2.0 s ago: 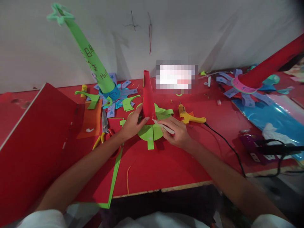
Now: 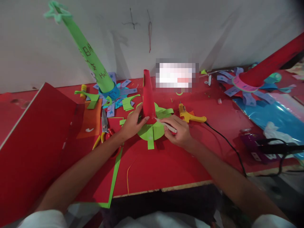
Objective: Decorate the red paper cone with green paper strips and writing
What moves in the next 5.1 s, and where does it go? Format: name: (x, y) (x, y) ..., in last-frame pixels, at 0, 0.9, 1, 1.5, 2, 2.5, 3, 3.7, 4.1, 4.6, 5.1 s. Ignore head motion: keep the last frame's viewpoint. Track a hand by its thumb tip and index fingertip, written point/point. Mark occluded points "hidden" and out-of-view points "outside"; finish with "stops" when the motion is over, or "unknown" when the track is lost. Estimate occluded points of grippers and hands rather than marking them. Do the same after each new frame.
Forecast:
red paper cone with green flower base and heart: (148, 109) (148, 109) (148, 109) (148, 109) (148, 110) (148, 110) (150, 110) (145, 113) stops
white pen: (166, 125) (165, 126) (165, 126) (165, 127) (165, 127) (167, 126) (181, 121) (162, 117) (169, 112) (176, 118) (170, 123)
left hand: (150, 117)/(147, 103) (150, 117)/(147, 103) (150, 117)/(147, 103) (150, 117)/(147, 103) (149, 117)/(147, 103) (150, 117)/(148, 104) (149, 118)/(149, 105) (151, 119)/(148, 112) (147, 116)/(145, 103) (146, 116)/(147, 106) (146, 116)/(146, 107)
right hand: (165, 127)/(159, 123) (164, 127)/(158, 124) (164, 127)/(158, 124) (163, 128)/(158, 125) (163, 129)/(157, 126) (165, 127)/(160, 124) (174, 123)/(170, 116) (157, 129)/(152, 122) (163, 123)/(158, 117) (171, 124)/(166, 112) (167, 126)/(161, 117)

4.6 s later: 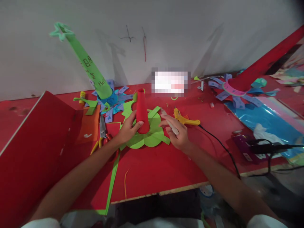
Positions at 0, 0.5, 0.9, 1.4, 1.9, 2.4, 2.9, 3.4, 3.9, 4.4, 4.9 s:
white pen: (170, 123) (165, 127) (162, 127) (162, 127) (163, 126) (163, 127) (162, 127) (162, 128) (162, 128) (161, 128) (161, 131)
right hand: (166, 128)/(161, 117) (163, 130)/(156, 122) (161, 131)/(155, 121) (161, 132)/(154, 123) (162, 131)/(155, 121) (162, 131)/(155, 123) (161, 131)/(154, 123) (161, 132)/(154, 124) (161, 132)/(154, 125) (160, 132)/(153, 126) (160, 134)/(153, 127)

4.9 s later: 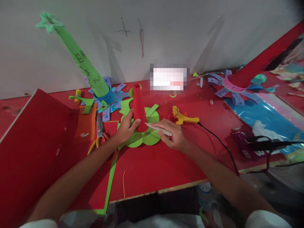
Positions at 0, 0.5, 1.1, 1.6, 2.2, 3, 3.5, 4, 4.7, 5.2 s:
red paper cone with green flower base and heart: (140, 116) (140, 116) (141, 115) (148, 118) (150, 126) (148, 117) (147, 122) (147, 119) stops
white pen: (159, 129) (158, 129) (172, 118) (172, 116) (175, 110) (178, 109) (165, 131) (159, 134) stops
left hand: (140, 119)/(140, 111) (141, 119)/(141, 111) (147, 121)/(139, 106) (148, 126)/(146, 116) (153, 136)/(154, 120) (155, 130)/(150, 111) (149, 126)/(148, 111) (150, 124)/(149, 116) stops
right hand: (158, 132)/(151, 126) (157, 132)/(150, 126) (170, 121)/(165, 114) (172, 118)/(166, 112) (177, 112)/(172, 107) (180, 111)/(175, 106) (165, 136)/(162, 127) (159, 138)/(153, 129) stops

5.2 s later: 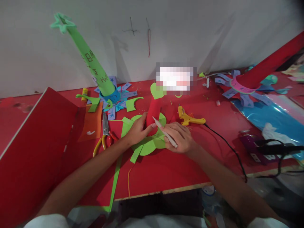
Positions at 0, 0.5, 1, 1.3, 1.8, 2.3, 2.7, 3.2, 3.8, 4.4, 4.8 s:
right hand: (165, 137)/(159, 128) (165, 137)/(160, 127) (167, 136)/(161, 128) (167, 136)/(162, 127) (168, 135)/(164, 125) (169, 136)/(165, 127) (166, 137)/(161, 127) stops

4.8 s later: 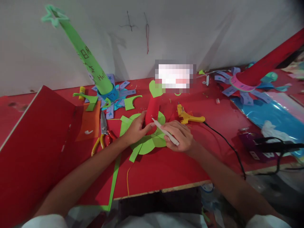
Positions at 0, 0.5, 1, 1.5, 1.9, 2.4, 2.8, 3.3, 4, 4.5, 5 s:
white pen: (166, 132) (170, 131) (167, 134) (166, 132) (165, 134) (170, 130) (170, 131) (169, 133) (181, 131) (169, 131) (160, 129)
left hand: (155, 123)/(153, 116) (155, 122)/(152, 117) (155, 122)/(153, 116) (155, 123)/(153, 117) (155, 123)/(153, 115) (155, 122)/(152, 116) (155, 123)/(152, 116) (155, 122)/(152, 117) (154, 122)/(150, 109) stops
right hand: (165, 136)/(160, 128) (168, 135)/(165, 127) (166, 137)/(161, 130) (165, 136)/(160, 129) (165, 137)/(159, 129) (169, 134)/(165, 127) (168, 135)/(164, 128) (167, 136)/(164, 129) (178, 136)/(178, 126) (168, 134)/(164, 128) (161, 131)/(153, 123)

